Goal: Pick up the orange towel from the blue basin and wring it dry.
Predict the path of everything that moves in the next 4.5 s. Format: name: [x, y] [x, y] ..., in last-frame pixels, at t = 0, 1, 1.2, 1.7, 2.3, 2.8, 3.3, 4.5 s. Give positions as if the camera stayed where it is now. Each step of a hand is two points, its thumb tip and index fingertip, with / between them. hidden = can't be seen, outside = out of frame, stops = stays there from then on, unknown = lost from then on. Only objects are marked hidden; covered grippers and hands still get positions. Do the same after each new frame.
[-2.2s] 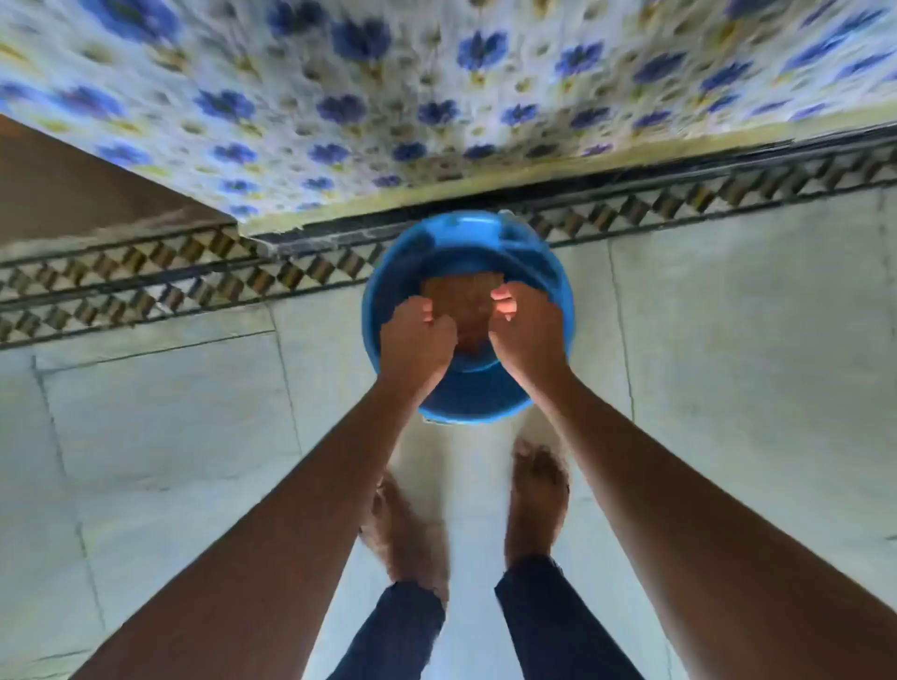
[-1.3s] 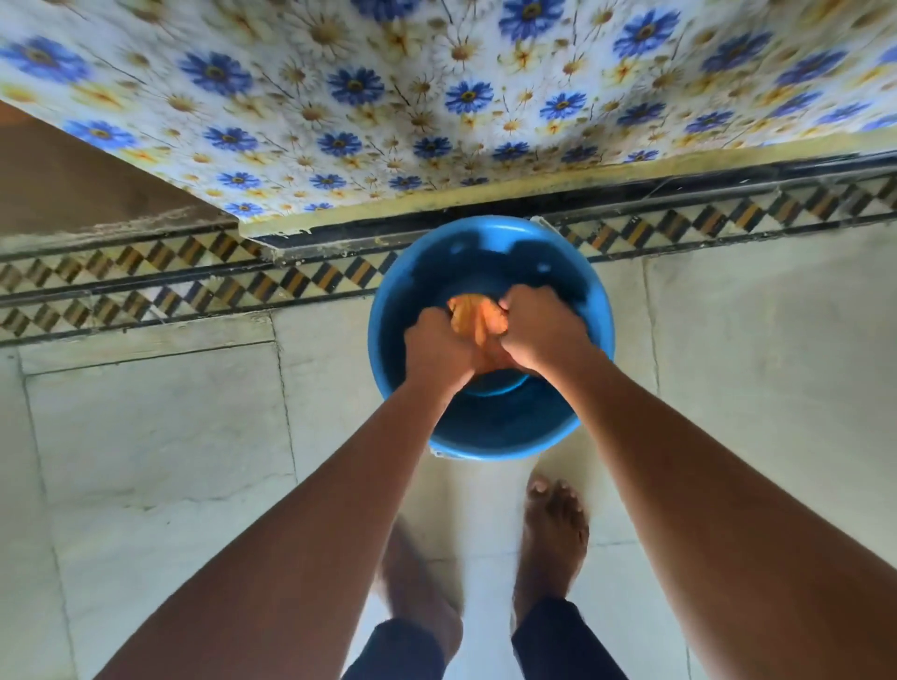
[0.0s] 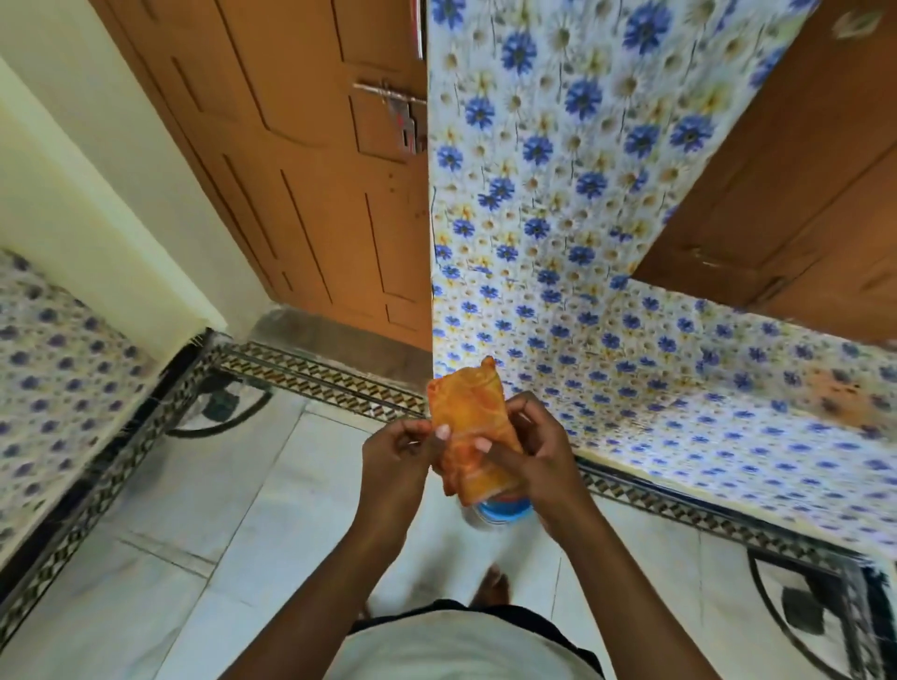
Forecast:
orange patterned towel: [474, 429] [322, 413] [313, 367] [308, 259] [228, 205] [178, 200] [166, 185] [287, 137]
left hand: [443, 428]/[435, 436] [301, 384]/[305, 375] [289, 335]/[295, 323] [297, 204]/[300, 198] [216, 162]/[217, 162] [185, 177]/[183, 167] [172, 152]/[167, 143] [288, 173]/[297, 162]
right hand: [477, 443]/[495, 427] [315, 423]/[348, 374] [316, 364]/[341, 338] [331, 250]/[297, 252] [288, 159]/[224, 167] [230, 141]/[205, 159] [182, 174]/[217, 172] [305, 115]/[300, 141]

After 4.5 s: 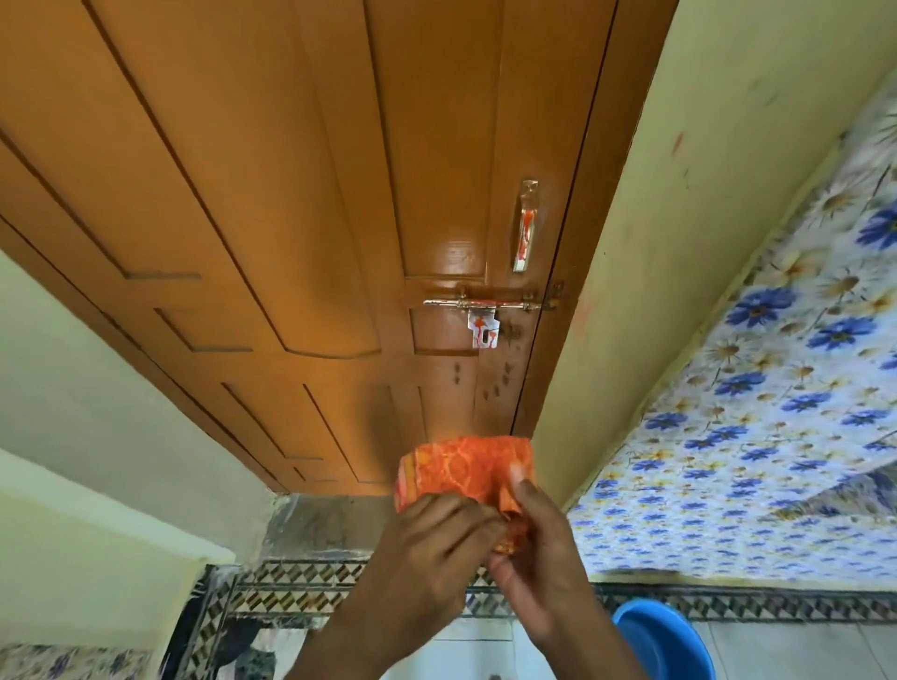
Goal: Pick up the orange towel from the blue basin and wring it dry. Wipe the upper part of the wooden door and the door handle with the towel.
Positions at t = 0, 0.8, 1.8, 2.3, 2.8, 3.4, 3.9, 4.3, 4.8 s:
orange patterned towel: [467, 480] [517, 285] [553, 213] [546, 217] [544, 233] [551, 220] [551, 231] [539, 220] [534, 250]
left hand: [485, 536]/[503, 523] [432, 275]/[450, 243] [450, 203]/[465, 149] stops
right hand: [513, 461]/[477, 471] [522, 297]/[529, 280] [523, 241]/[541, 195] [513, 243]/[524, 204] [512, 269]/[529, 217] [504, 260]/[516, 203] [500, 275]/[507, 227] [505, 244]/[522, 219] [519, 259]/[539, 241]

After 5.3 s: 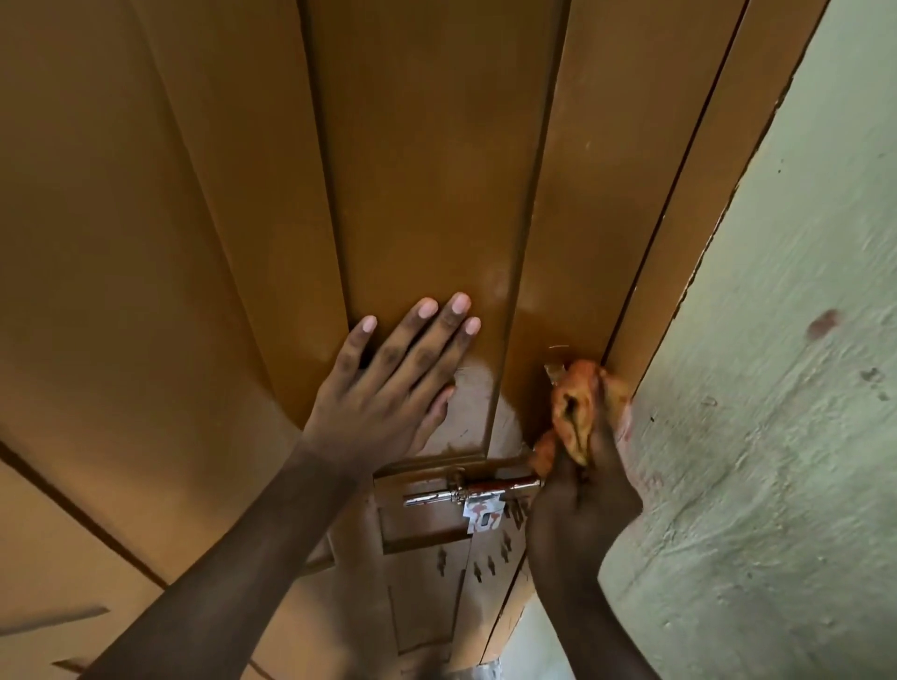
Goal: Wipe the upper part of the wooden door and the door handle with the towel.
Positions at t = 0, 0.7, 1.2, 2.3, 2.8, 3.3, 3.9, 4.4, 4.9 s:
orange patterned towel: [582, 414] [579, 418] [588, 420] [592, 393] [589, 412] [589, 412] [583, 421] [544, 481] [499, 483]
left hand: [449, 381]/[463, 319] [452, 383]/[466, 318] [450, 383]/[461, 319] [448, 378]/[460, 315] [473, 393]/[463, 314] [472, 392]/[462, 315] [473, 392]/[463, 315] [472, 392]/[461, 314] [428, 392]/[455, 325]
right hand: [567, 435]/[591, 396] [550, 444]/[553, 396] [551, 449]/[546, 407] [566, 415]/[573, 365] [568, 442]/[575, 395] [573, 448]/[561, 403] [535, 450]/[537, 408] [572, 466]/[567, 445] [543, 477]/[542, 481]

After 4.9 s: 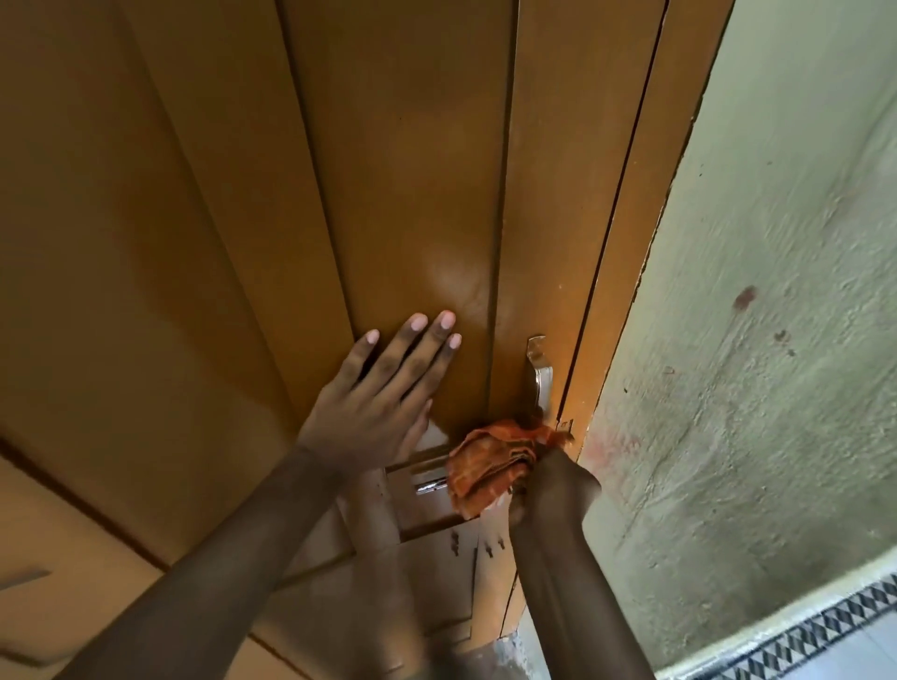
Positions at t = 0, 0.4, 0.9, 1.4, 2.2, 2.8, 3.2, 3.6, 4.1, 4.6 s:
orange patterned towel: [499, 463] [504, 472] [519, 464] [519, 461] [555, 403] [529, 415] [555, 372] [540, 399] [540, 401] [535, 431]
right hand: [537, 453]/[536, 457] [536, 463]/[539, 454] [549, 457]/[534, 445] [557, 450]/[546, 445] [557, 400]/[561, 383] [527, 416]/[552, 394] [531, 379]/[555, 350] [558, 406]/[576, 378] [551, 407]/[570, 382] [553, 422]/[552, 406]

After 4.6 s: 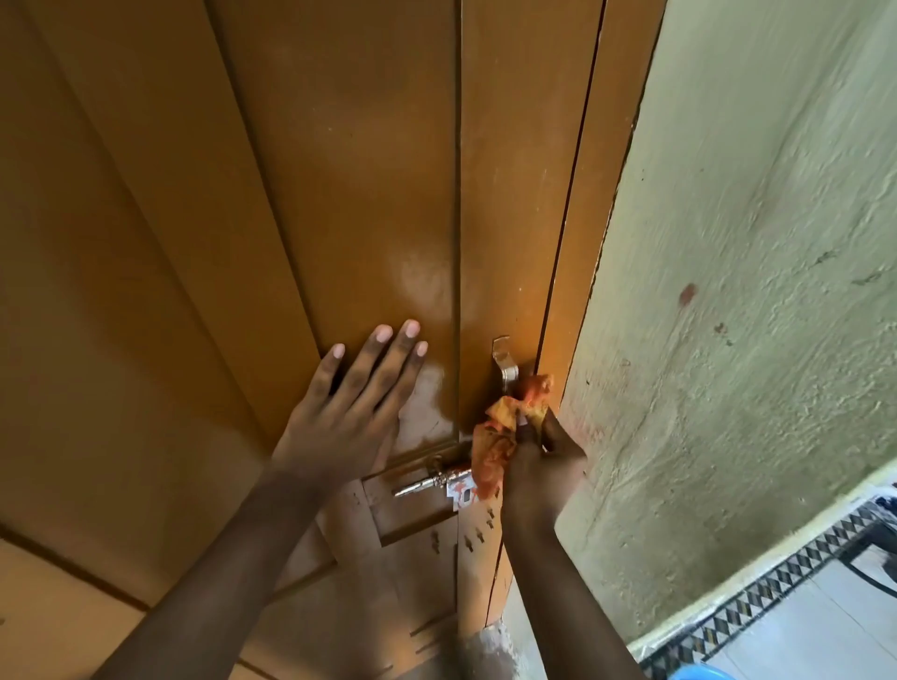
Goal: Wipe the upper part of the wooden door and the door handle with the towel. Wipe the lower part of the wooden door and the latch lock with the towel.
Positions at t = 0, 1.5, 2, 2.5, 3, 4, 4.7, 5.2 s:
orange patterned towel: [506, 429] [478, 434] [491, 472] [510, 499] [525, 588] [541, 583] [509, 572] [418, 491]
left hand: [400, 402]/[414, 341] [399, 401]/[413, 342] [403, 401]/[414, 341] [403, 432]/[420, 381] [478, 576]/[481, 568] [522, 562]/[498, 546] [458, 553]/[455, 544] [344, 465]/[360, 419]
right hand: [523, 419]/[521, 404] [502, 451]/[520, 450] [521, 475]/[511, 451] [537, 487]/[527, 460] [558, 537]/[524, 544] [545, 576]/[543, 531] [513, 573]/[530, 549] [396, 543]/[396, 482]

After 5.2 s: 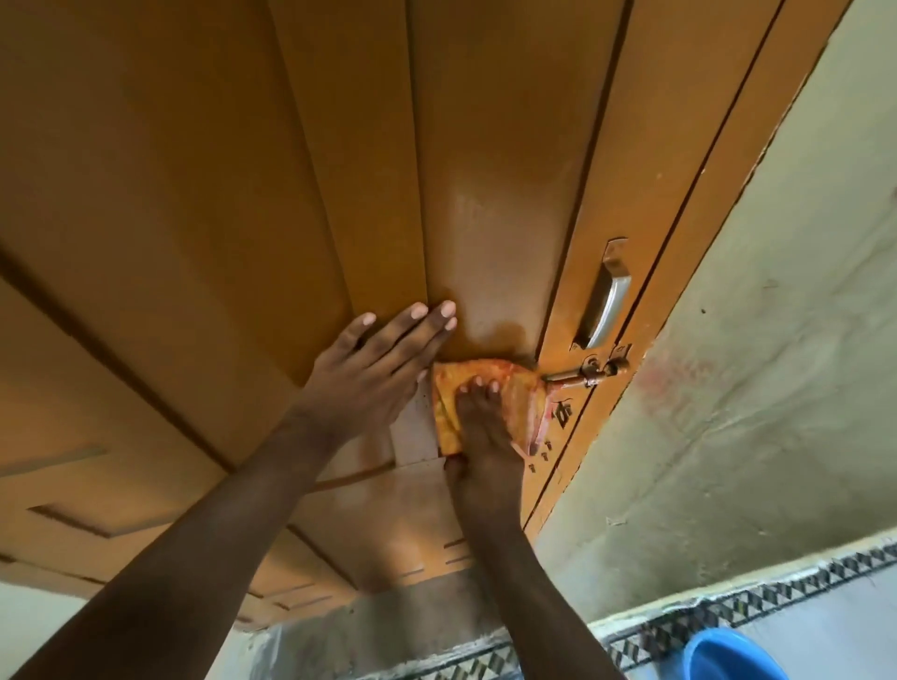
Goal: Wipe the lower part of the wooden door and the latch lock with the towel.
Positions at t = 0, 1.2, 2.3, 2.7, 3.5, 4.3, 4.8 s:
orange patterned towel: [491, 401] [462, 427] [535, 405] [503, 442] [516, 397] [488, 436] [483, 434]
right hand: [464, 448]/[468, 389] [471, 421]/[467, 418] [514, 436]/[534, 395] [512, 463]/[515, 419] [497, 441]/[494, 399] [497, 452]/[497, 440] [498, 444]/[491, 436]

